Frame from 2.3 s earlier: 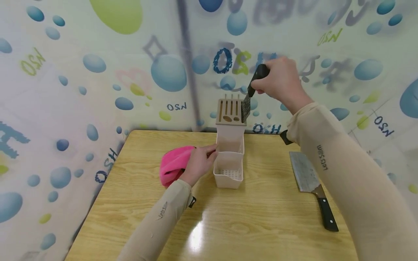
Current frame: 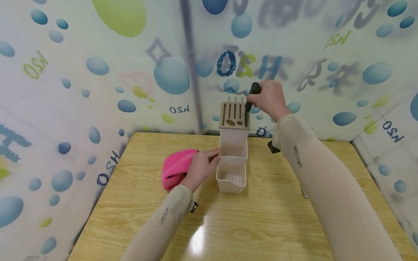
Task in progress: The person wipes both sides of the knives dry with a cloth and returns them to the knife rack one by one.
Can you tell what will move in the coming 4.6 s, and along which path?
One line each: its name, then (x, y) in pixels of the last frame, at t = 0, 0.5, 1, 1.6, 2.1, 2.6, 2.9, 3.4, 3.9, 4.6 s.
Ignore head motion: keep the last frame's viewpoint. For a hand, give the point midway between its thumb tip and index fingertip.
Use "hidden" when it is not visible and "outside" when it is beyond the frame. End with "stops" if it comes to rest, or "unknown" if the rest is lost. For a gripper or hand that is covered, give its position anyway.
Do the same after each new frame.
left hand: (218, 153) (217, 153) (217, 153) (218, 152) (212, 153) (190, 153) (186, 155) (182, 158) (182, 167) (182, 174)
right hand: (249, 98) (249, 99) (247, 103) (249, 106) (257, 112) (274, 124) (287, 130) (300, 145) (310, 163) (321, 186)

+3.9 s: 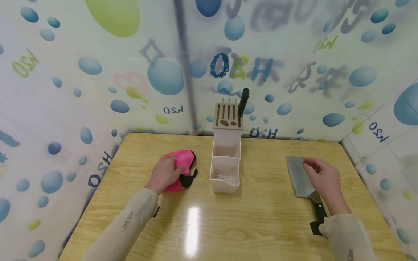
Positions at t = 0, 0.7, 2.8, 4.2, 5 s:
cleaver with riveted black handle: (306, 185) (306, 185) (296, 184) (275, 162) (269, 156)
pink and black cloth: (179, 170) (178, 168) (184, 170) (185, 158) (188, 146)
left hand: (176, 168) (176, 175) (176, 179) (175, 158) (178, 146)
right hand: (301, 162) (311, 185) (298, 207) (282, 179) (279, 172)

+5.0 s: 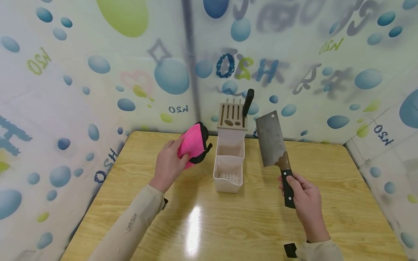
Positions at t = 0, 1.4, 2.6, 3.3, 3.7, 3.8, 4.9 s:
cleaver with riveted black handle: (276, 152) (245, 150) (232, 155) (229, 153) (230, 152) (230, 152) (236, 143)
pink and black cloth: (193, 145) (202, 129) (209, 126) (206, 122) (209, 125) (211, 127) (216, 138)
left hand: (183, 145) (197, 129) (208, 131) (204, 123) (208, 127) (210, 129) (220, 139)
right hand: (282, 172) (253, 171) (238, 178) (237, 180) (237, 178) (237, 177) (239, 169)

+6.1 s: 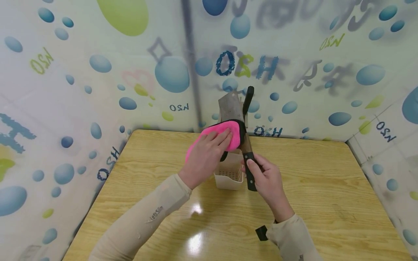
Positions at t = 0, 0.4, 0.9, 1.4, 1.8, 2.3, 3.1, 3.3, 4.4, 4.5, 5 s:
cleaver with riveted black handle: (238, 135) (236, 136) (234, 138) (230, 143) (228, 145) (226, 146) (224, 147) (222, 147) (224, 144) (223, 144) (228, 142)
pink and black cloth: (219, 138) (214, 136) (209, 131) (203, 124) (201, 122) (199, 116) (197, 100) (200, 101) (210, 115) (212, 116) (220, 125)
left hand: (223, 141) (218, 137) (212, 131) (205, 125) (202, 122) (198, 117) (191, 101) (194, 101) (209, 120) (210, 121) (220, 130)
right hand: (242, 158) (241, 162) (240, 163) (238, 168) (238, 170) (237, 172) (236, 173) (234, 174) (232, 169) (232, 169) (234, 166)

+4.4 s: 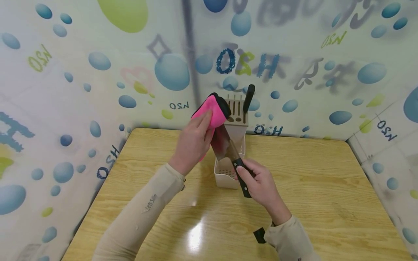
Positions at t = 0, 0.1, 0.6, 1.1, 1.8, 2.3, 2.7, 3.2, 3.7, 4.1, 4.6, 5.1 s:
cleaver with riveted black handle: (224, 143) (224, 143) (228, 140) (227, 140) (222, 143) (227, 140) (229, 138) (229, 133) (230, 131) (230, 129) (232, 128) (234, 128)
pink and black cloth: (210, 113) (212, 115) (220, 124) (217, 119) (209, 111) (217, 119) (222, 123) (224, 121) (224, 122) (226, 123) (228, 130) (230, 135)
left hand: (209, 118) (211, 120) (221, 128) (216, 123) (208, 116) (216, 123) (221, 128) (221, 126) (221, 127) (224, 130) (228, 137) (230, 143)
right hand: (233, 168) (233, 168) (234, 165) (234, 165) (232, 168) (233, 165) (234, 163) (233, 160) (237, 157) (236, 154) (236, 152) (237, 151)

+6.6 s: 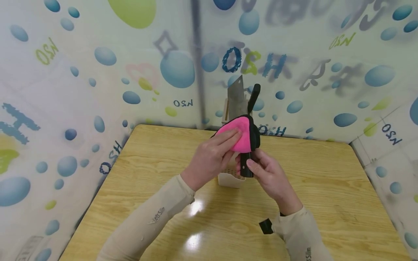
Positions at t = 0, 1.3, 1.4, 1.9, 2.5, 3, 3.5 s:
cleaver with riveted black handle: (240, 122) (230, 131) (230, 131) (232, 128) (233, 130) (227, 134) (225, 136)
pink and black cloth: (236, 136) (222, 123) (222, 123) (223, 123) (221, 118) (213, 111) (209, 109)
left hand: (236, 142) (219, 121) (219, 121) (216, 121) (213, 115) (207, 110) (204, 108)
right hand: (239, 155) (237, 161) (238, 160) (239, 159) (241, 159) (240, 164) (239, 165)

